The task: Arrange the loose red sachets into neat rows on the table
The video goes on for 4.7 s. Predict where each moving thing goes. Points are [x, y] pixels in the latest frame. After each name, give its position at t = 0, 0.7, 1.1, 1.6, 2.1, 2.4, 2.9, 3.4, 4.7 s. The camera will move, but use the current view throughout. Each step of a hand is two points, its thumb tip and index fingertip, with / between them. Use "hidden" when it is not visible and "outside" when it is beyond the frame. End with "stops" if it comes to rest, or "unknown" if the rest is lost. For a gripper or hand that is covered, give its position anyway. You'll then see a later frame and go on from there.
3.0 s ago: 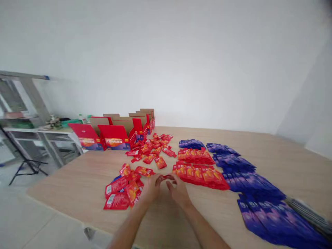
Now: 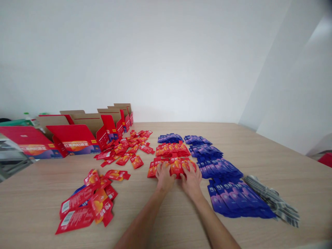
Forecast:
red sachet: [136, 162] [136, 162] [136, 162] [136, 162] [135, 161] [135, 162] [137, 166] [152, 168] [169, 170]
left hand: [174, 175]/[172, 166] [174, 176]/[174, 170] [174, 175]/[172, 168] [150, 177]/[149, 169] unknown
right hand: [184, 174]/[182, 167] [183, 175]/[182, 168] [182, 175]/[181, 168] [158, 175]/[155, 169] [138, 165]/[135, 167] [137, 165]/[136, 166] [137, 173]/[140, 170] [155, 178]/[154, 170] [175, 174]/[172, 171]

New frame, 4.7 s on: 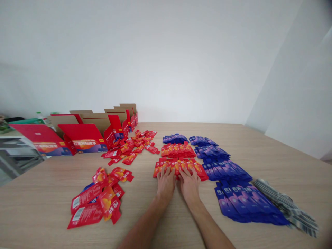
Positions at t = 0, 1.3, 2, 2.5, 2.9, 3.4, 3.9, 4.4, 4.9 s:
red sachet: [109, 203] [110, 200] [130, 193] [141, 183] [144, 186] [145, 180] [160, 169] [167, 167] [169, 170]
left hand: [174, 176]/[176, 170] [125, 194]/[128, 179] [120, 190]/[121, 179] [134, 183]/[133, 184] [138, 192]/[137, 193] [142, 186]/[141, 188] [160, 175]/[158, 170] [164, 172]/[163, 164] [165, 172]/[166, 168]
right hand: [182, 175]/[178, 171] [136, 193]/[134, 192] [136, 192]/[134, 193] [148, 174]/[148, 178] [150, 172]/[154, 181] [151, 173]/[151, 173] [163, 179]/[165, 168] [172, 173]/[171, 166] [173, 173]/[170, 170]

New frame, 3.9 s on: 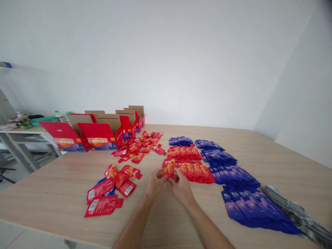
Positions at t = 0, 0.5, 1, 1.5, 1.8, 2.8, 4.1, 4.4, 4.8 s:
red sachet: [168, 169] [174, 167] [176, 170] [176, 171] [175, 170] hidden hidden hidden hidden
red sachet: [126, 187] [126, 187] [126, 187] [126, 187] [126, 187] [127, 187] [152, 174] [155, 172] [170, 171]
left hand: [169, 174]/[166, 169] [171, 172]/[171, 165] [172, 172]/[173, 168] [169, 176]/[173, 168] [169, 177]/[173, 167] [137, 189]/[138, 186] [152, 181]/[149, 174] [156, 184]/[152, 172] [171, 181]/[167, 168]
right hand: [171, 178]/[173, 168] [179, 174]/[179, 167] [181, 174]/[177, 171] [183, 176]/[179, 170] [181, 175]/[178, 168] [152, 187]/[148, 182] [157, 178]/[156, 179] [160, 179]/[160, 172] [174, 181]/[175, 170]

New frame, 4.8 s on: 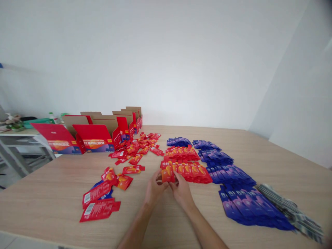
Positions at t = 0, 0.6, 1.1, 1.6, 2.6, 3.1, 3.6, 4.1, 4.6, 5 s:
red sachet: [168, 172] [193, 170] [195, 171] [187, 172] hidden hidden hidden hidden hidden hidden
red sachet: [123, 182] [123, 182] [123, 182] [123, 182] [122, 181] [137, 182] [138, 183] [144, 179] [144, 180] [149, 174]
left hand: [168, 182]/[165, 169] [189, 177]/[191, 170] [191, 176]/[193, 173] [181, 178]/[181, 169] [134, 185]/[131, 178] [137, 192]/[143, 190] [139, 181]/[139, 180] [141, 166]/[143, 170] [143, 164]/[143, 170] [149, 174]/[147, 180]
right hand: [171, 182]/[173, 170] [197, 177]/[198, 170] [199, 179]/[199, 171] [190, 174]/[191, 166] [148, 181]/[147, 172] [144, 187]/[143, 184] [143, 190]/[140, 180] [143, 188]/[145, 188] [142, 189]/[145, 189] [148, 182]/[150, 182]

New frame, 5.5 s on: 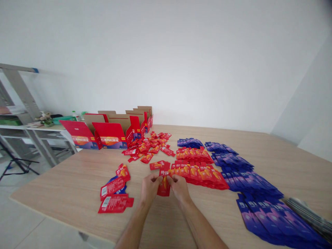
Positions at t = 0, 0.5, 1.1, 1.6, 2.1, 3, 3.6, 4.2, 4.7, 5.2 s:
red sachet: [164, 182] [166, 187] [168, 183] [185, 171] [200, 172] [201, 173] hidden hidden hidden hidden
red sachet: [158, 165] [158, 165] [158, 165] [158, 165] [158, 165] [158, 165] [159, 165] [159, 173] [158, 173] [161, 173]
left hand: [163, 176]/[161, 182] [166, 180]/[163, 186] [166, 175]/[166, 179] [182, 169]/[177, 167] [195, 177]/[194, 168] [196, 179]/[197, 174] [162, 172]/[164, 164] [160, 176]/[158, 178] [159, 174]/[162, 179] [166, 184]/[166, 177]
right hand: [167, 175]/[171, 184] [170, 172]/[171, 179] [172, 175]/[174, 172] [189, 182]/[189, 173] [204, 177]/[205, 171] [204, 180]/[203, 173] [175, 177]/[172, 173] [167, 187]/[162, 178] [163, 185]/[159, 175] [168, 186]/[165, 175]

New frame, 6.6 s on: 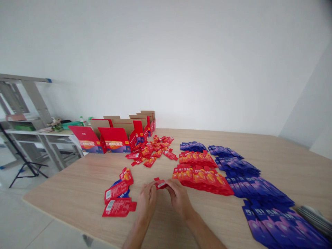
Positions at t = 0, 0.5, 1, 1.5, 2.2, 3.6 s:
red sachet: [161, 184] [162, 187] [163, 190] [164, 206] [173, 208] [168, 199]
left hand: [154, 186]/[157, 182] [157, 188]/[163, 189] [158, 194]/[166, 190] [157, 196]/[163, 193] [166, 197]/[167, 197] [169, 185]/[169, 189]
right hand: [168, 187]/[163, 183] [167, 189]/[162, 187] [167, 191]/[161, 191] [168, 194]/[166, 194] [172, 192]/[171, 194] [171, 183]/[173, 184]

